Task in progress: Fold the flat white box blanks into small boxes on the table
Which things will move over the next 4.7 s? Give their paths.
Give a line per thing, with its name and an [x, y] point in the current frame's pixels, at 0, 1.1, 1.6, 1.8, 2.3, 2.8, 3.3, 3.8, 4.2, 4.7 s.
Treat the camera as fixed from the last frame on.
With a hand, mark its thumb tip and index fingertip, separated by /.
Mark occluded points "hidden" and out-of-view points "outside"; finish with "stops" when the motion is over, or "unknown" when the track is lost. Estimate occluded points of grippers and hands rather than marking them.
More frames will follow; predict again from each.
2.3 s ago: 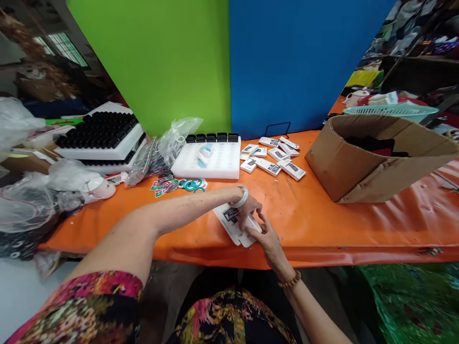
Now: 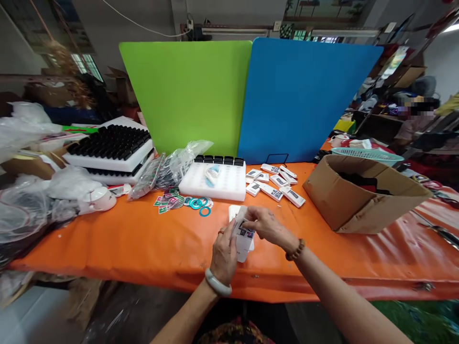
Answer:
small white printed box: [243, 233] [252, 264] [261, 302] [259, 316] [261, 320] [259, 333] [259, 340] [274, 263] hidden hidden
left hand: [234, 236]/[236, 219] [253, 261]/[255, 264] [263, 309]/[258, 275] [261, 320]/[258, 309] [263, 303]/[258, 289] [256, 310]/[255, 312] [260, 320]/[256, 321] [242, 266]/[243, 261] [241, 242]/[241, 231] [238, 243]/[236, 220]
right hand: [246, 224]/[251, 224] [260, 270]/[262, 269] [270, 303]/[269, 278] unknown

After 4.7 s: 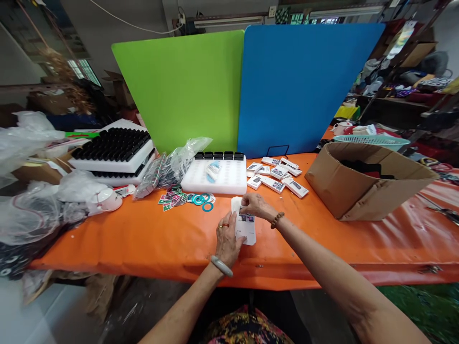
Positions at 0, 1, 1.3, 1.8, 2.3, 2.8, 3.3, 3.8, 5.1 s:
small white printed box: [246, 223] [259, 276] [256, 270] [262, 298] [267, 303] [265, 315] [264, 314] [269, 294] hidden
left hand: [241, 235]/[237, 213] [259, 259]/[261, 259] [253, 254]/[255, 259] [256, 286]/[257, 275] [262, 290]/[259, 272] [262, 294]/[260, 295] [260, 292]/[256, 298] [255, 274]/[252, 274] [238, 235]/[236, 213]
right hand: [243, 210]/[245, 207] [259, 254]/[261, 249] [259, 276]/[261, 272] [268, 297]/[268, 277] [271, 289]/[273, 280] [269, 297]/[263, 297] [264, 291]/[265, 299] [270, 267]/[271, 270] [246, 210]/[245, 206]

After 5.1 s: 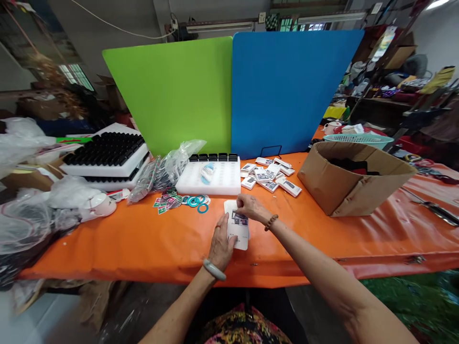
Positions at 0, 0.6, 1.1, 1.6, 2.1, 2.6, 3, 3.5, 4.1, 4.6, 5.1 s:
small white printed box: [239, 225] [250, 255] [250, 276] [242, 281] [228, 274] [239, 306] [255, 304] [256, 307] [253, 308] [265, 250] hidden
left hand: [232, 235]/[229, 213] [238, 255]/[247, 240] [244, 270]/[249, 256] [243, 277]/[248, 277] [223, 263]/[228, 263] [234, 295]/[237, 285] [253, 285]/[250, 277] [251, 286]/[250, 287] [251, 288]/[247, 291] [240, 262]/[241, 250] [236, 237]/[236, 226]
right hand: [240, 210]/[239, 206] [256, 247]/[260, 247] [257, 261]/[260, 264] [241, 264]/[243, 263] [234, 281]/[239, 276] [243, 297]/[245, 291] [259, 284]/[261, 275] [261, 288]/[257, 291] [257, 286]/[256, 293] [271, 233]/[273, 233] [237, 217]/[236, 213]

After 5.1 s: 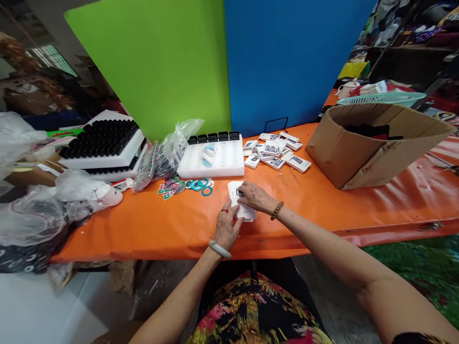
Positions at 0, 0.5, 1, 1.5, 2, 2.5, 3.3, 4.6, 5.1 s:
small white printed box: [244, 201] [244, 200] [247, 213] [254, 251] [250, 248] [254, 261] [276, 273] [307, 304] [293, 153]
left hand: [241, 217]/[240, 206] [240, 220]/[240, 207] [238, 215]/[241, 203] [257, 242]/[257, 236] [246, 238]/[250, 242] [251, 259]/[244, 237] [274, 258]/[266, 251] [294, 276]/[289, 277] unknown
right hand: [241, 197]/[239, 194] [239, 198]/[240, 187] [250, 206]/[256, 205] [248, 231]/[255, 233] [256, 248]/[259, 243] [262, 263]/[266, 236] [280, 260]/[278, 253] [304, 282]/[304, 283] [280, 182]/[277, 182]

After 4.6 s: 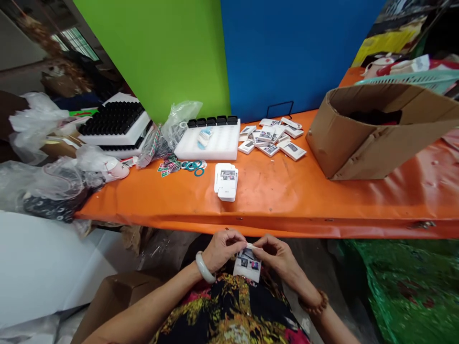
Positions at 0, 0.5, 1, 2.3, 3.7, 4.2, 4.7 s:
stack of flat white box blanks: [226, 182] [226, 182] [225, 188] [224, 191] [220, 191] [218, 188] [218, 188]
small white printed box: [248, 263] [281, 138] stops
small white printed box: [227, 181] [227, 181] [226, 188] [226, 191] [224, 191] [219, 208] [208, 218]
right hand: [253, 248]/[256, 251] [258, 165]/[258, 166] [229, 177]/[228, 172] [219, 163]/[223, 170] [226, 181]/[225, 177] [216, 197]/[225, 200] [197, 208]/[198, 210]

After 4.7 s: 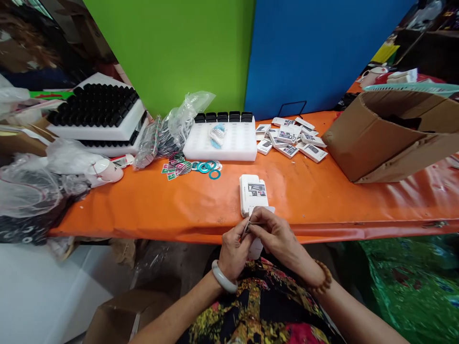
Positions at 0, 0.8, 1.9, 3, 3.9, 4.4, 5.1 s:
small white printed box: [256, 234] [262, 247] [267, 267] [288, 231] [302, 149] stops
small white printed box: [255, 193] [255, 193] [255, 193] [255, 193] [257, 197] [268, 204] [273, 229]
left hand: [256, 229]/[258, 217] [259, 243]/[256, 227] [264, 250]/[261, 249] [259, 217]/[260, 214] [254, 211]/[253, 195] [256, 202]/[261, 192] [273, 222]/[275, 217]
right hand: [249, 224]/[251, 226] [270, 251]/[271, 228] [272, 251]/[272, 249] [291, 213]/[290, 212] [255, 187]/[255, 182] [275, 198]/[280, 199] [279, 217]/[279, 209]

